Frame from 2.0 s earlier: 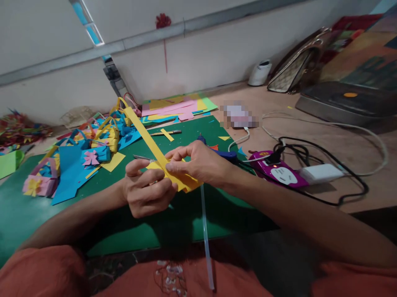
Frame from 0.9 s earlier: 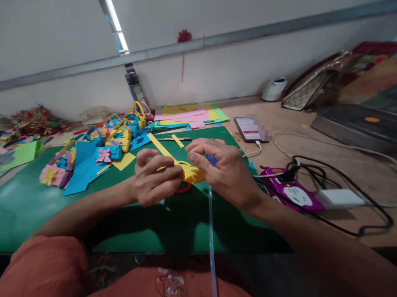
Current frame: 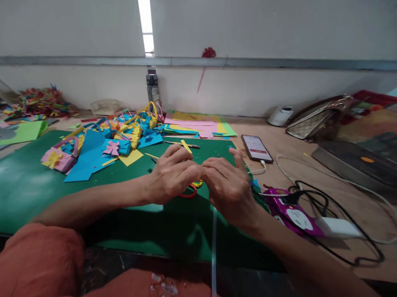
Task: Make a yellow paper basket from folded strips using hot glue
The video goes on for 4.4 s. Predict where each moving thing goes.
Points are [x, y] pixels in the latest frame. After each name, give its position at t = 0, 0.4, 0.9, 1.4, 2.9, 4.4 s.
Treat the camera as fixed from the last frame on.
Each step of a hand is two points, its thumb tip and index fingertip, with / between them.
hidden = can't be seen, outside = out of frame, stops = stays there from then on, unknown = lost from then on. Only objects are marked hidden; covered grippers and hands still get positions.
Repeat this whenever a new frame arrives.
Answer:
yellow folded paper basket with handle strip: [198, 181] [195, 177] [199, 168] [197, 169] [193, 187] [189, 186]
left hand: [198, 172]/[199, 176] [198, 165]/[203, 160] [187, 150]/[181, 171] [177, 164]/[174, 174] [198, 170]/[199, 176] [194, 170]/[196, 177]
right hand: [209, 171]/[199, 176] [211, 170]/[203, 176] [219, 154]/[220, 161] [215, 157]/[217, 164] [208, 169]/[205, 174] [207, 170]/[207, 180]

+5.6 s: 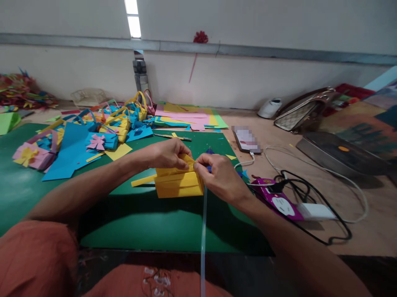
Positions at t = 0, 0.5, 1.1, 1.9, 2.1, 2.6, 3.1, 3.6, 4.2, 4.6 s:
yellow folded paper basket with handle strip: [179, 180] [181, 180] [180, 189] [178, 193] [180, 196] [185, 193] stops
left hand: [186, 169]/[188, 168] [182, 167]/[190, 168] [190, 169]/[183, 171] [187, 162]/[183, 163] [190, 164]/[186, 167] [194, 163]/[188, 168] stops
right hand: [198, 162]/[198, 172] [199, 163]/[199, 172] [199, 163]/[196, 170] [192, 164]/[189, 171] [195, 166]/[191, 173] [195, 164]/[194, 173] [198, 164]/[197, 173] [201, 164]/[200, 172] [197, 165]/[196, 172] [196, 165]/[194, 174]

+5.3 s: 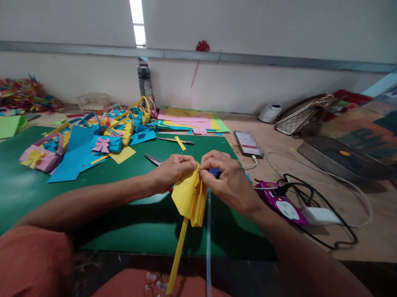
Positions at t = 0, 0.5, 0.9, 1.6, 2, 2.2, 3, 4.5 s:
yellow folded paper basket with handle strip: [190, 196] [195, 196] [197, 192] [196, 189] [195, 186] [198, 187] [195, 189] [196, 140]
left hand: [200, 165]/[194, 170] [199, 165]/[191, 168] [200, 162]/[189, 169] [201, 167]/[189, 174] [198, 168]/[192, 176] [195, 169]/[190, 177] [198, 169]/[193, 175] [180, 140]/[176, 137]
right hand: [205, 170]/[206, 177] [205, 168]/[206, 178] [213, 152]/[216, 161] [204, 167]/[204, 174] [202, 168]/[202, 178] [204, 168]/[205, 178] [203, 168]/[201, 176] [212, 145]/[215, 131]

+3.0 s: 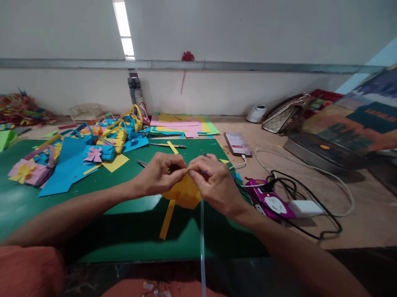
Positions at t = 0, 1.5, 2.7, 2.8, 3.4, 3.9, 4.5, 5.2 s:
yellow folded paper basket with handle strip: [185, 190] [183, 144] [188, 171] [183, 179] [181, 182] [181, 181] [181, 179] [177, 174]
left hand: [186, 170]/[182, 177] [169, 144]/[165, 141] [186, 178]/[185, 165] [188, 171]/[185, 137] [186, 168]/[184, 164] [184, 168]/[183, 166] [183, 162]/[175, 157] [176, 156]/[168, 154]
right hand: [191, 169]/[189, 177] [197, 147]/[201, 134] [196, 159]/[199, 168] [192, 164]/[198, 173] [186, 166]/[188, 175] [188, 165]/[184, 174] [187, 161]/[201, 176] [214, 175]/[215, 167]

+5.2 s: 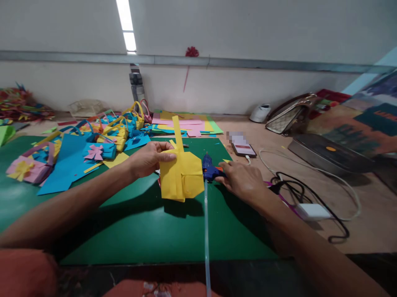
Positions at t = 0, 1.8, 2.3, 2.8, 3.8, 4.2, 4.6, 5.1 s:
yellow folded paper basket with handle strip: [181, 175] [193, 179] [191, 182] [185, 185] [183, 181] [185, 183] [185, 186] [184, 197]
blue hot glue gun: [211, 170] [215, 150] hidden hidden [224, 181] [226, 169] [219, 165] [215, 168]
left hand: [180, 156]/[172, 154] [198, 194]/[190, 157] [188, 172]/[190, 159] [186, 169]/[191, 165] [182, 165]/[181, 160] [181, 166]/[182, 162] [187, 169]/[185, 165] [192, 170]/[186, 171]
right hand: [217, 175]/[218, 168] [201, 164]/[202, 165] unknown

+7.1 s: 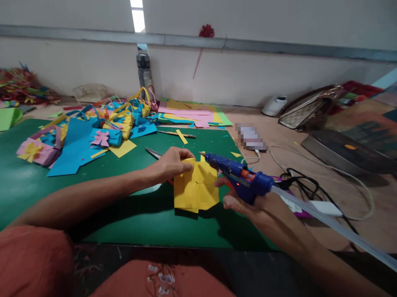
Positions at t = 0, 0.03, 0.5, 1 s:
blue hot glue gun: [240, 177] [240, 179] [241, 184] [241, 197]
right hand: [221, 192]/[215, 182] [221, 194]/[216, 184] [223, 198]/[222, 188] [227, 211]/[225, 204]

